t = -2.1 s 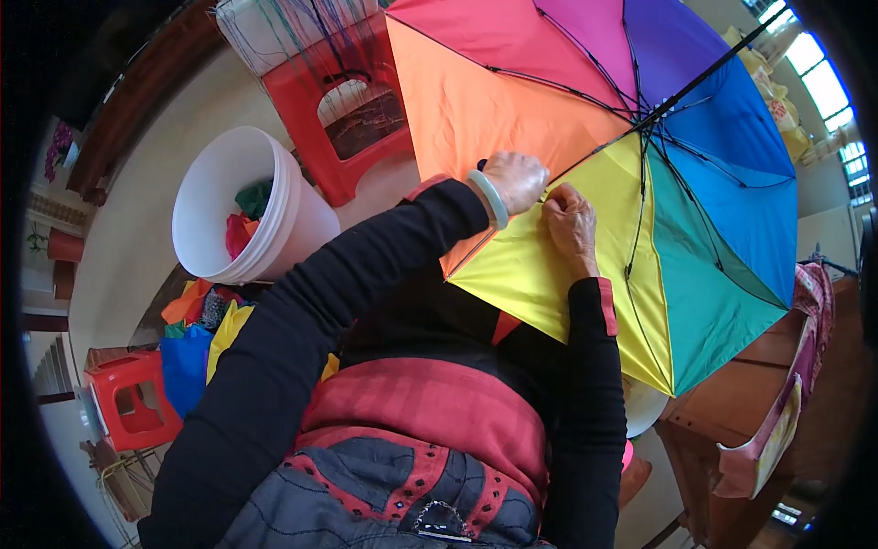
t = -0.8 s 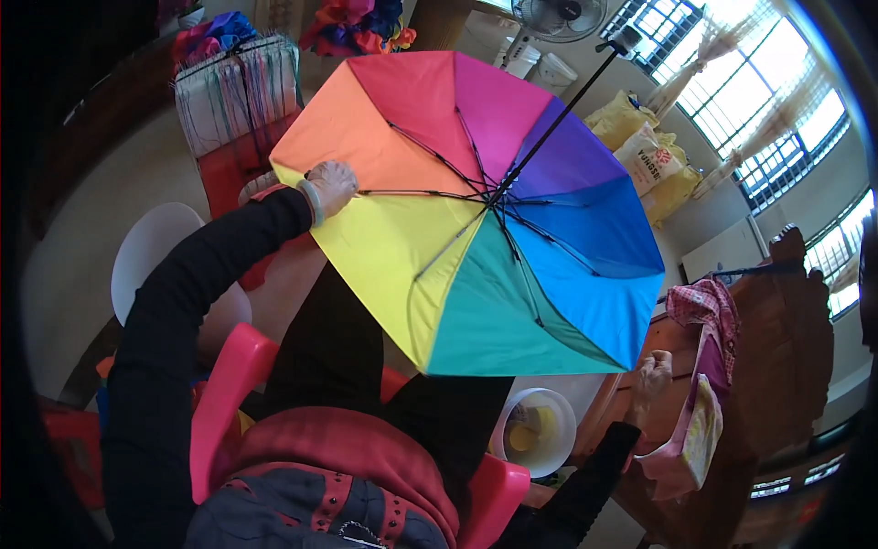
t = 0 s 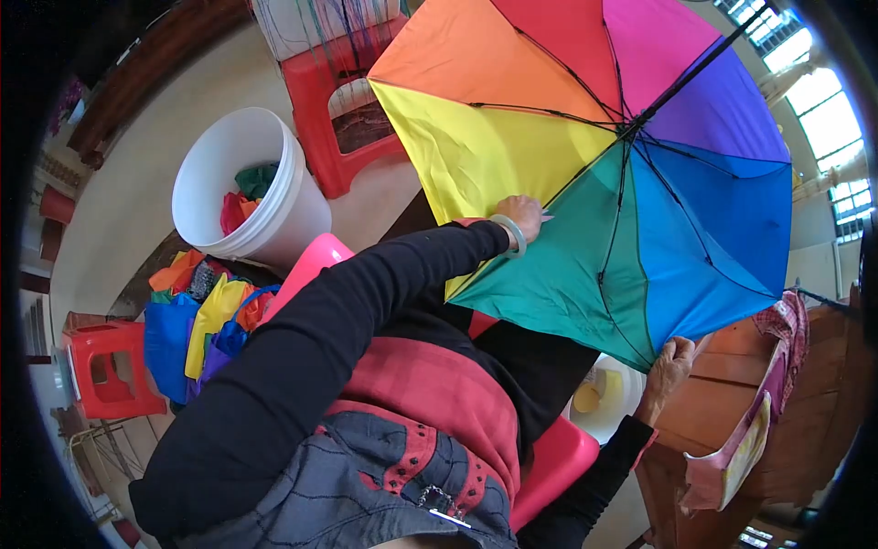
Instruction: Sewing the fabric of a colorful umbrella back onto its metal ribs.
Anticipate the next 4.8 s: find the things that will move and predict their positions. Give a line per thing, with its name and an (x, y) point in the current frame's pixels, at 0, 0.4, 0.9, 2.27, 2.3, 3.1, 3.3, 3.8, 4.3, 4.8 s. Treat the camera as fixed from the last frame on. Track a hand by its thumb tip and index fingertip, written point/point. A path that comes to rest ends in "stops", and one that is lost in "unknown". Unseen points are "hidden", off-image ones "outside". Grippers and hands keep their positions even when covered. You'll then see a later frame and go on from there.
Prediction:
rainbow umbrella: (620, 143) (615, 153) (607, 158) (607, 171) (607, 171) (604, 166) (612, 176) (606, 173) (606, 166) (612, 165)
small blue-handled thread snips: (545, 217) (544, 223) (529, 231) (512, 206) (512, 206) (512, 203) (510, 208) (500, 218) (507, 211) (509, 212)
left hand: (532, 219)/(524, 219) (535, 223)/(529, 225) (515, 243)/(509, 238) (524, 218)/(517, 230) (524, 218)/(517, 230) (525, 213)/(519, 226) (525, 214)/(520, 228) (523, 204)/(518, 218) (523, 207)/(519, 218) (524, 213)/(519, 226)
right hand: (674, 339)/(672, 339) (672, 347)/(670, 347) (669, 361)/(668, 361) (542, 228)/(546, 227) (540, 230)/(544, 228) (539, 226)/(536, 226) (545, 235)/(543, 235) (547, 232)/(538, 231) (539, 219)/(537, 219) (566, 226)/(567, 226)

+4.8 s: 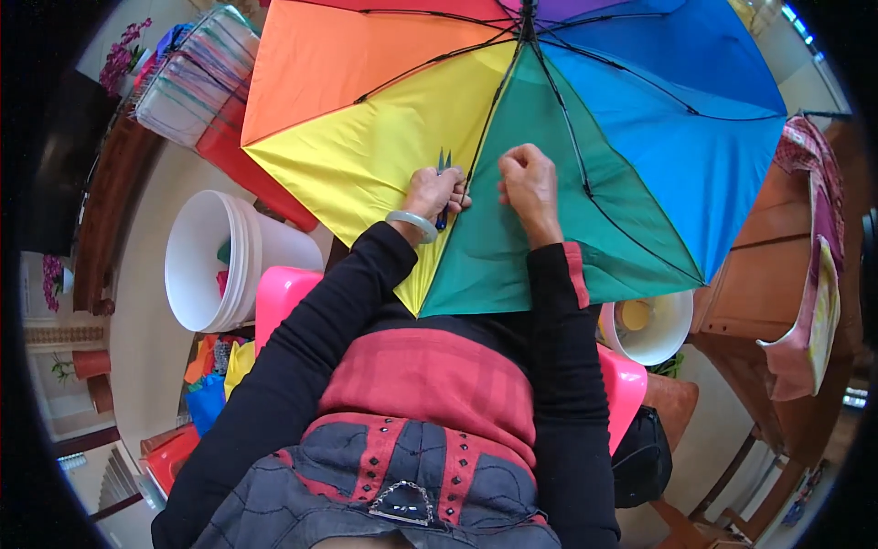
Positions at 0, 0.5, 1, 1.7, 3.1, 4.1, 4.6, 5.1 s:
sewing needle with thread: hidden hidden hidden (467, 196) (466, 196) (480, 163) (467, 174) hidden
right hand: (506, 162)/(508, 161) (486, 185)/(488, 185) (476, 176)/(477, 177) (479, 179)/(475, 178) (474, 179)/(472, 181) (500, 151)/(497, 153) (480, 173)/(480, 171) (479, 179)/(480, 180)

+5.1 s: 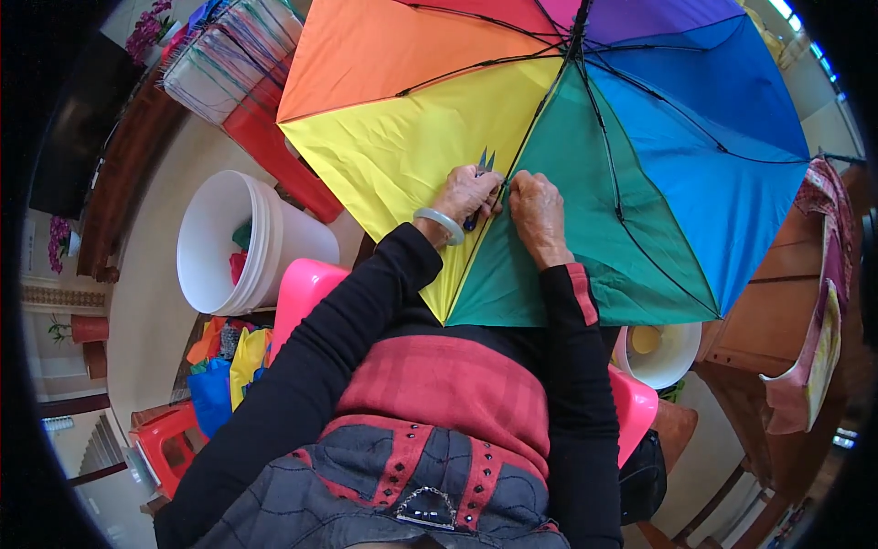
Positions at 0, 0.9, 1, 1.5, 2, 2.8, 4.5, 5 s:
small blue-handled thread snips: (483, 173) (487, 176) (495, 174) (499, 191) (502, 209) hidden (495, 129) (495, 140)
left hand: (501, 176)/(494, 189) (504, 186)/(500, 199) (502, 185)/(498, 195) (501, 193)/(500, 186) (496, 199)/(499, 195) (481, 188)/(477, 183) (506, 160)/(502, 163) (505, 173)/(498, 176)
right hand: (517, 187)/(518, 188) (530, 178)/(527, 177) (545, 175)/(543, 179) (550, 170)/(548, 177) (561, 170)/(558, 176) (567, 165)/(561, 165) (534, 148)/(529, 154) unknown

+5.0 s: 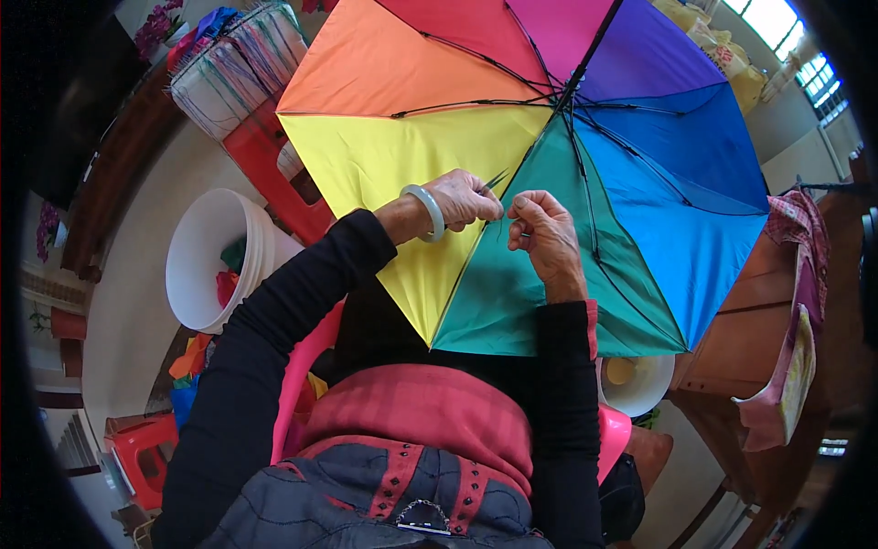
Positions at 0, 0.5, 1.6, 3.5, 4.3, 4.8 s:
small blue-handled thread snips: (492, 181) (489, 187) (489, 188) (491, 194) (473, 176) (490, 192)
left hand: (500, 213)/(493, 215) (497, 215)/(491, 218) (496, 216)/(484, 219) (499, 220)/(491, 221) (481, 204)/(471, 207) (500, 219)/(491, 219)

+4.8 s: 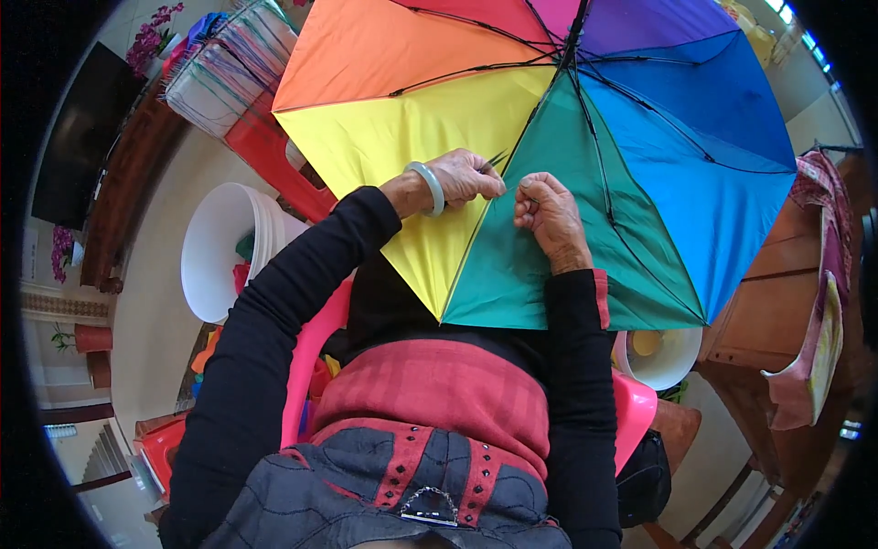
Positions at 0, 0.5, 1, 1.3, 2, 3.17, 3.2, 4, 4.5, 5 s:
small blue-handled thread snips: (492, 161) (483, 156) (492, 162) (491, 164) (490, 166) (584, 142) (609, 146) (783, 345) (779, 352) hidden
left hand: (506, 188)/(496, 189) (493, 182)/(483, 182) (503, 192)/(495, 192) (497, 191)/(489, 193) (499, 196)/(493, 196) (572, 174)/(561, 176) (594, 177)/(582, 179) (768, 344)/(770, 339) (771, 345)/(771, 340) (516, 101)/(515, 107)

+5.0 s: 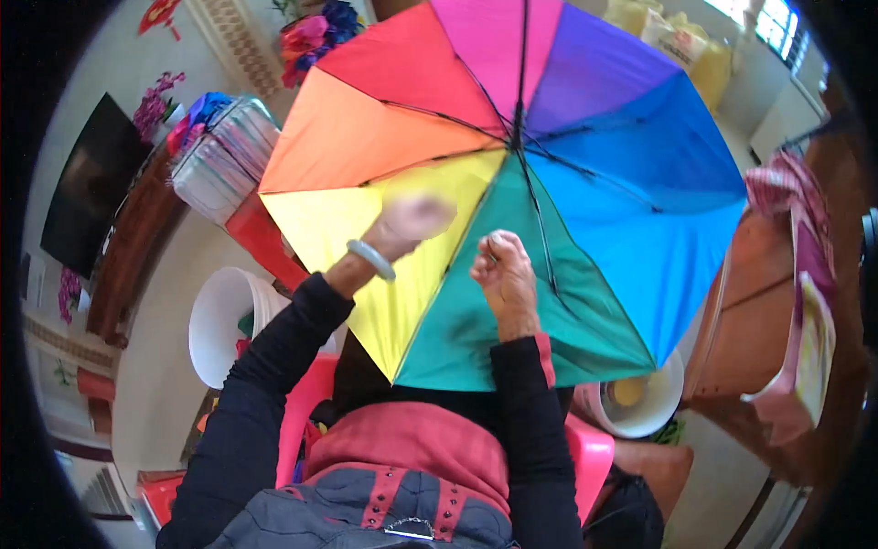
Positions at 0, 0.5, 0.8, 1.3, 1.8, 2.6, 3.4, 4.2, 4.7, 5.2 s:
small blue-handled thread snips: hidden hidden hidden (190, 171) (179, 168) hidden hidden hidden (222, 105) (266, 118)
length of green thread: hidden hidden hidden hidden hidden hidden hidden (177, 170) (241, 152) (293, 176)
left hand: (447, 216)/(449, 220) (424, 246)/(427, 243) (426, 252)/(427, 249) (189, 185)/(191, 192) (176, 181)/(177, 182) (187, 174)/(186, 176) (189, 180)/(189, 179) (167, 160)/(170, 163) (238, 112)/(243, 116) (283, 119)/(293, 128)
right hand: (496, 237)/(493, 237) (446, 239)/(447, 237) (445, 253)/(445, 249) (439, 285)/(437, 284) (457, 299)/(455, 300) (454, 293)/(453, 295) (453, 297)/(453, 300) (443, 296)/(442, 298) (415, 211)/(413, 212) (333, 131)/(335, 135)

